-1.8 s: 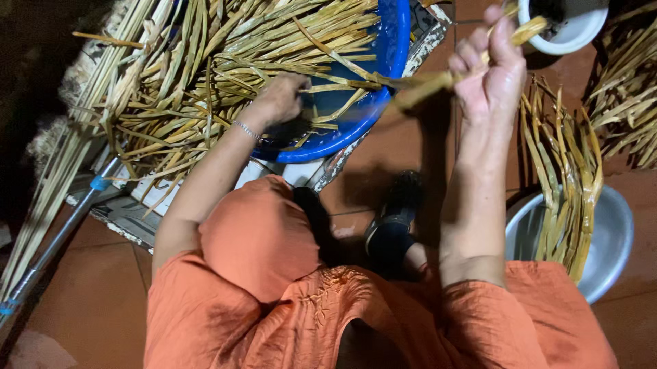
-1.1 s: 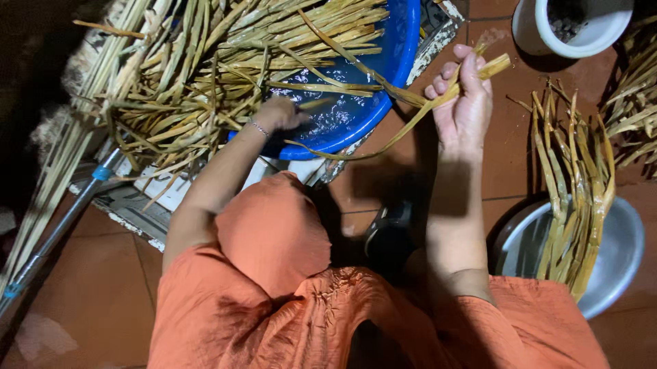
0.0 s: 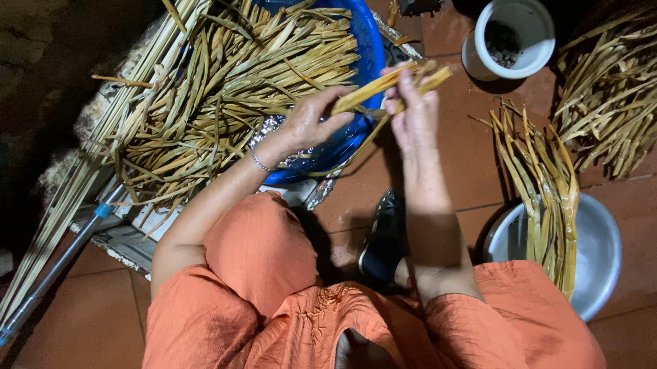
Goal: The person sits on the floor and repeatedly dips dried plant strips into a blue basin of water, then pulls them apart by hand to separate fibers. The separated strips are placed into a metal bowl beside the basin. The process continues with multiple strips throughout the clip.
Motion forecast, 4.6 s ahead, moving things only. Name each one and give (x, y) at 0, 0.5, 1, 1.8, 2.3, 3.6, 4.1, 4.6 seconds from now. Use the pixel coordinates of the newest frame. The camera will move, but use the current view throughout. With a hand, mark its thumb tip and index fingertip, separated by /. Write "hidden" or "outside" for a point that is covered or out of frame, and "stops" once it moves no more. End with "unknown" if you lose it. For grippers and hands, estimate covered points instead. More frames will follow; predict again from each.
bundle of wet yellow plant strips: (368, 94) (358, 115) (397, 106) (457, 100) (468, 88) (376, 88) (365, 104) (379, 83)
left hand: (349, 115)/(349, 93) (354, 113)/(350, 116) (358, 134)/(357, 129) (340, 142)/(331, 142) (310, 137)/(306, 138) (334, 99)/(338, 102) (362, 76)/(363, 79) (362, 98)/(356, 103)
right hand: (404, 72)/(400, 71) (372, 85)/(364, 86) (454, 72)/(453, 69) (594, 65)/(586, 68) (612, 52)/(594, 54) (403, 46)/(395, 35) (374, 63)/(363, 64) (427, 44)/(424, 47)

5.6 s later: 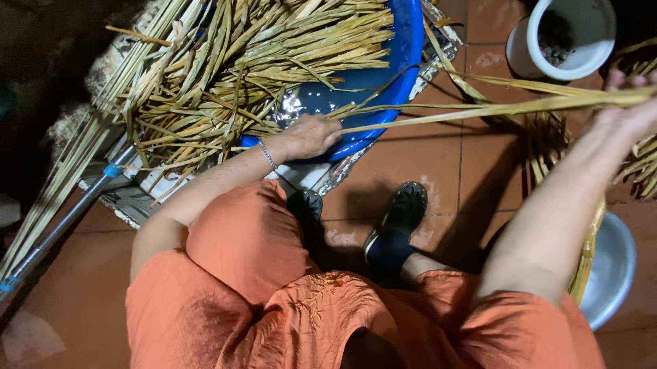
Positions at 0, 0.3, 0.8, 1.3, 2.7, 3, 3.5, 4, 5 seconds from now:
bundle of wet yellow plant strips: (513, 107) (421, 82) (362, 140) (371, 128) (506, 32) (493, 31) outside (517, 40) (523, 77)
left hand: (337, 137)/(335, 137) (298, 102)/(298, 99) (306, 111)/(305, 108) (334, 66)/(331, 58) outside outside outside (483, 70)/(478, 90) (345, 109)/(346, 114)
right hand: outside (496, 43)/(481, 37) (369, 96)/(371, 93) (384, 78)/(376, 78) outside outside outside outside outside

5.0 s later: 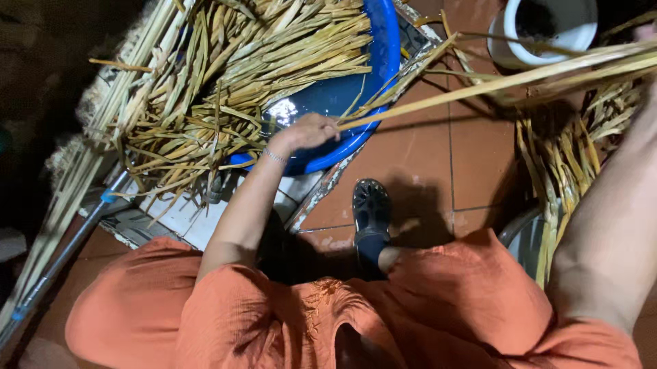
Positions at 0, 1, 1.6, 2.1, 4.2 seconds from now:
bundle of wet yellow plant strips: (503, 82) (460, 101) (466, 108) (459, 81) hidden
left hand: (332, 131)/(335, 135) (339, 106)/(344, 96) (343, 62)/(346, 64) (463, 49)/(467, 46) (296, 121)/(295, 92)
right hand: outside (508, 22)/(499, 26) (486, 33)/(481, 34) (500, 24)/(480, 16) unknown

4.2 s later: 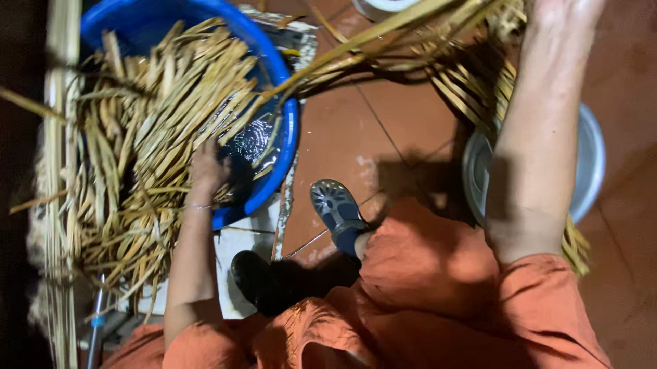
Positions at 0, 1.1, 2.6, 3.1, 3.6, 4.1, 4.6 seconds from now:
bundle of wet yellow plant strips: hidden (527, 174) (508, 132) stops
small bundle of wet yellow plant strips: hidden hidden (258, 116) (232, 102) (291, 82) (294, 73) (323, 74)
left hand: (230, 161)/(213, 136) (247, 148)/(248, 141) (257, 131)/(245, 120) (233, 117)/(238, 109) (277, 107)/(282, 101) (292, 82)/(298, 86) (318, 87)/(318, 92)

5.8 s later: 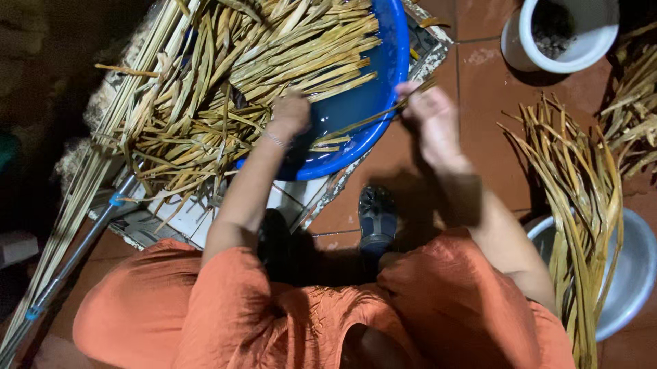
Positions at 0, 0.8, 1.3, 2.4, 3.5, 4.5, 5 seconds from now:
small bundle of wet yellow plant strips: (370, 120) (418, 106) (401, 132) (501, 163) (376, 137) (404, 132) (471, 108)
left hand: (304, 121)/(305, 110) (406, 130)/(410, 117) (489, 110)/(491, 103) (452, 174)/(444, 167) (347, 107)/(347, 95) (464, 137)/(458, 131) (373, 136)/(372, 131)
right hand: (416, 98)/(410, 91) (469, 83)/(461, 84) (506, 96)/(485, 92) (461, 354)/(461, 295) (422, 116)/(413, 115) (529, 94)/(518, 93) (621, 83)/(609, 85)

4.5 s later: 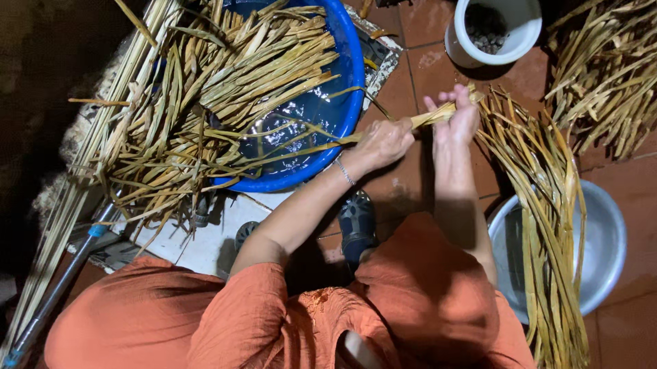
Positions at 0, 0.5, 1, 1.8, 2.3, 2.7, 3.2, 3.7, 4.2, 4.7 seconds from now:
small bundle of wet yellow plant strips: (359, 135) (417, 107) (355, 93) (385, 115) (395, 116) (427, 110) (408, 74) (349, 110) (362, 130) (374, 129)
left hand: (409, 130)/(404, 127) (330, 141)/(328, 137) (299, 152)/(300, 139) (390, 99)/(388, 104) (400, 128)/(401, 128) (360, 152)/(354, 154) (277, 144)/(274, 126) (269, 122)/(263, 119) (314, 104)/(320, 94) (358, 130)/(354, 110)
right hand: (462, 87)/(452, 88) (542, 70)/(533, 73) (412, 68)/(406, 62) (406, 84)/(395, 86) (460, 76)/(453, 78) (521, 74)/(515, 74) (499, 31)/(485, 32) (371, 84)/(365, 84) (389, 83)/(372, 87) (395, 89)/(389, 83)

